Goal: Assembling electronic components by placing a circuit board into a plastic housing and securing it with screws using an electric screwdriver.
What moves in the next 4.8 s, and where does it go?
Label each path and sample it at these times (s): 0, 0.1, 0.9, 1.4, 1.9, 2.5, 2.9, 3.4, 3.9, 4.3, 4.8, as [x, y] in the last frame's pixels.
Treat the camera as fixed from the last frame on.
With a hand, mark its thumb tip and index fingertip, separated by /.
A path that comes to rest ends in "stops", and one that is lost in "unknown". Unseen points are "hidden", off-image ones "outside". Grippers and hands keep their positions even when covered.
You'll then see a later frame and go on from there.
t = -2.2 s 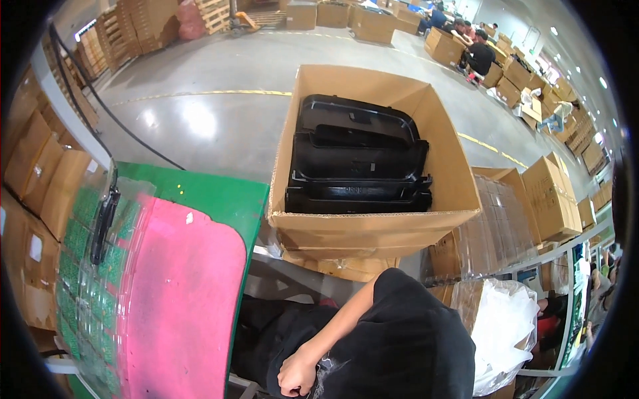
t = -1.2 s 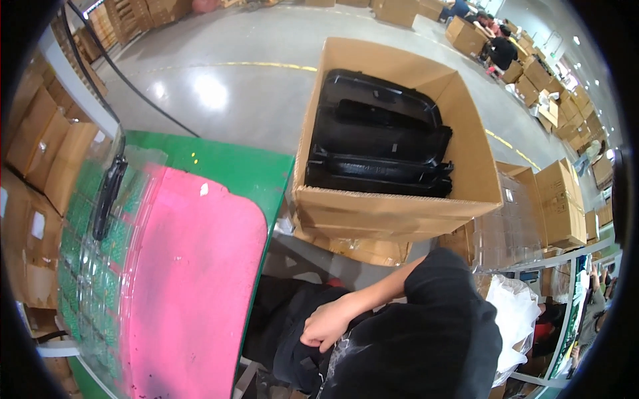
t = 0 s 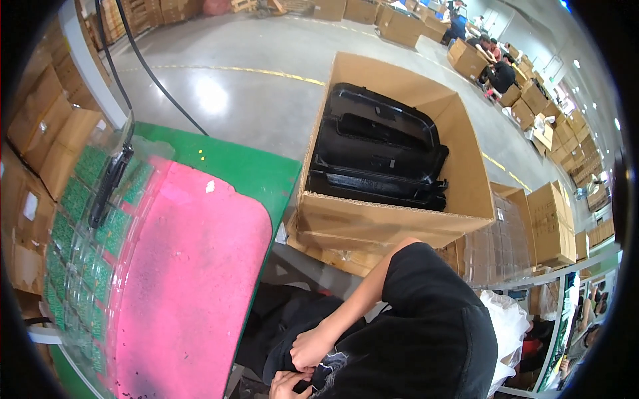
black plastic housing: hidden hidden hidden hidden hidden hidden hidden [399, 142] [432, 46] [227, 253] [196, 311]
left hand: [312, 387]/[307, 378] [313, 388]/[307, 379] [311, 379]/[307, 368] [310, 377]/[306, 368] [314, 384]/[304, 378] [318, 380]/[305, 376] [315, 368]/[308, 371] [318, 348]/[314, 354] [309, 387]/[301, 391] [145, 352]/[109, 334] [141, 344]/[135, 343]
right hand: [311, 369]/[313, 369] [313, 367]/[314, 368] [319, 362]/[308, 364] [315, 364]/[309, 362] [317, 372]/[312, 363] [318, 369]/[312, 361] [358, 142]/[355, 127] [383, 175]/[383, 170] [459, 17]/[459, 17] [256, 217]/[263, 211] [77, 254]/[65, 242]

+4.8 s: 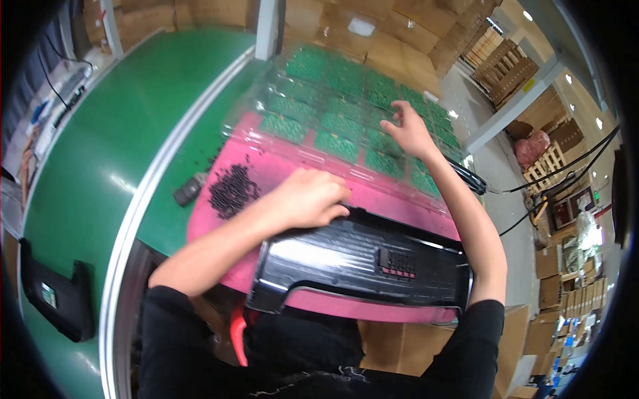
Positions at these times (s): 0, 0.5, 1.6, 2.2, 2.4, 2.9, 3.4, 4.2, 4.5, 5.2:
black electric screwdriver: [463, 176] [463, 176] [463, 176] [463, 176] [463, 176] [432, 161] [441, 159] [479, 264] [476, 275] [471, 237]
green circuit board: [396, 113] [385, 76] [390, 259] stops
left hand: [341, 213]/[334, 201] [343, 217]/[335, 206] [362, 267]/[372, 241] [364, 268]/[375, 242] [367, 260]/[377, 233] [248, 193]/[251, 181] [256, 193]/[253, 189] [388, 255]/[390, 244] [403, 257]/[407, 249] [379, 240]/[385, 235]
right hand: [387, 125]/[392, 108] [385, 93]/[407, 71] [408, 278]/[413, 251] [408, 277]/[414, 251] [408, 282]/[416, 244] [442, 175]/[448, 162] [442, 143]/[440, 149] [545, 284]/[532, 253] [533, 309]/[529, 271] [503, 230]/[474, 218]

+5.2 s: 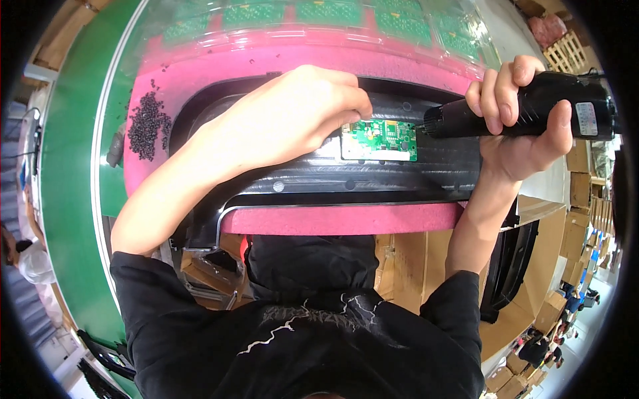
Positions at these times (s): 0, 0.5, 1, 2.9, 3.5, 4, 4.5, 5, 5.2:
black electric screwdriver: [514, 110] [502, 102] [513, 111] [474, 84] [466, 79] [453, 64] [477, 97] [487, 139] [486, 139]
left hand: [353, 118]/[364, 108] [318, 126]/[352, 124] [342, 127]/[359, 119] [345, 77]/[337, 72] [333, 107]/[335, 98] [335, 108]/[337, 99] [345, 119]/[347, 108] [362, 129]/[369, 120] [362, 120]/[369, 118]
right hand: [574, 110]/[519, 73] [559, 93]/[502, 67] [562, 110]/[501, 66] [535, 62]/[440, 37] [534, 65]/[433, 29] [493, 30]/[409, 24] [594, 122]/[488, 32] unknown

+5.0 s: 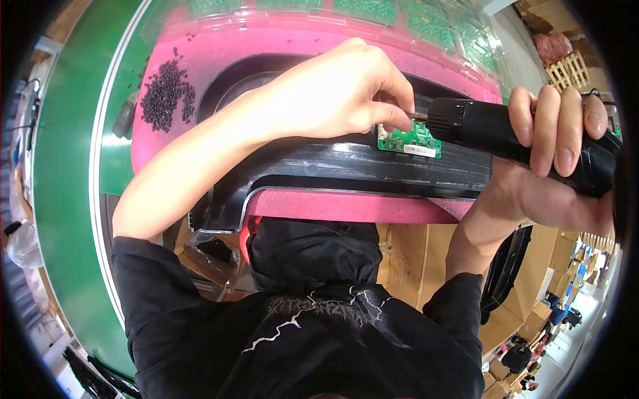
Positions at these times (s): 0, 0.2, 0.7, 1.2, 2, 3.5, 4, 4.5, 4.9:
black electric screwdriver: [514, 137] [516, 136] [506, 130] [514, 144] [534, 149] [506, 93] stops
left hand: [400, 118]/[405, 111] [400, 110]/[404, 109] [396, 99]/[405, 90] [393, 131]/[410, 112] [395, 127]/[410, 109] unknown
right hand: [616, 200]/[583, 106] [600, 189]/[541, 100] [570, 169]/[487, 100] [611, 218]/[572, 122] [582, 154]/[544, 113] [324, 276]/[321, 270] [298, 285]/[300, 268] [292, 286]/[293, 261] [296, 294]/[302, 277]

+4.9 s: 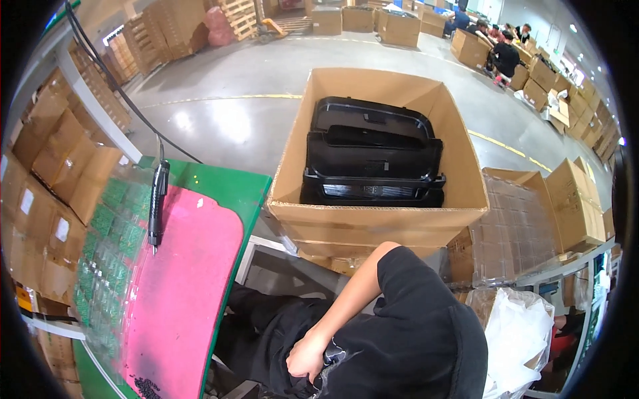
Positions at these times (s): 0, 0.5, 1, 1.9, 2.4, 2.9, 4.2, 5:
black plastic housing: hidden hidden hidden hidden hidden [372, 202] [370, 113] [235, 257]
left hand: outside [303, 395]/[303, 387] [302, 392]/[301, 385] [296, 390]/[296, 382] [304, 389]/[296, 388] [307, 386]/[299, 387] [312, 391]/[306, 386] [180, 378]/[169, 372]
right hand: [320, 380]/[310, 370] [326, 370]/[323, 364] [336, 360]/[331, 358] [311, 178]/[310, 180] [359, 241]/[356, 237] [379, 220]/[375, 200] [378, 99]/[378, 104] [222, 249]/[230, 242]

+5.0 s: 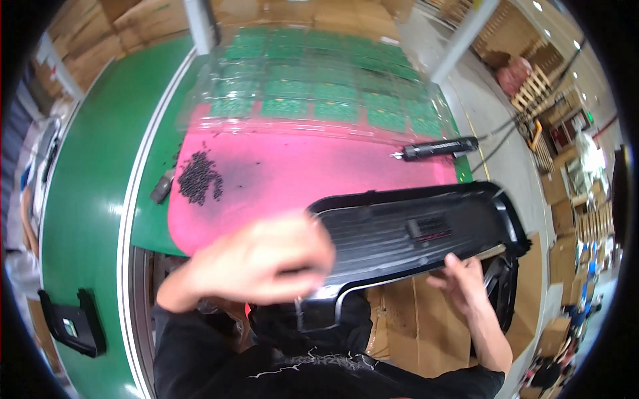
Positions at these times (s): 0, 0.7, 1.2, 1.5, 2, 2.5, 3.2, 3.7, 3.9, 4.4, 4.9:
black electric screwdriver: [439, 149] [439, 149] [439, 149] [439, 149] [439, 149] [439, 149] [439, 149] [439, 149] [439, 149] [439, 149] [438, 125]
black plastic housing: [404, 237] [338, 222] [343, 216] [342, 214] [341, 215] stops
green circuit board: hidden [367, 66] [368, 75] [365, 79] [366, 65] [375, 142] [369, 206] [367, 203] stops
left hand: [320, 279]/[323, 266] [278, 187]/[296, 176] [287, 177]/[301, 165] [285, 178]/[300, 164] [286, 180]/[297, 167] [355, 193]/[361, 135] [343, 222]/[352, 188] [343, 224]/[350, 187] [342, 223]/[348, 186] [223, 164]/[229, 153] [215, 184]/[220, 176]
right hand: [447, 255]/[440, 248] [373, 73]/[368, 51] [373, 81]/[369, 58] [372, 88]/[364, 66] [378, 64]/[374, 54] [409, 132]/[397, 95] [393, 223]/[394, 194] [391, 220]/[390, 191] [391, 218]/[390, 186] [490, 152]/[488, 142] [455, 103]/[451, 100]

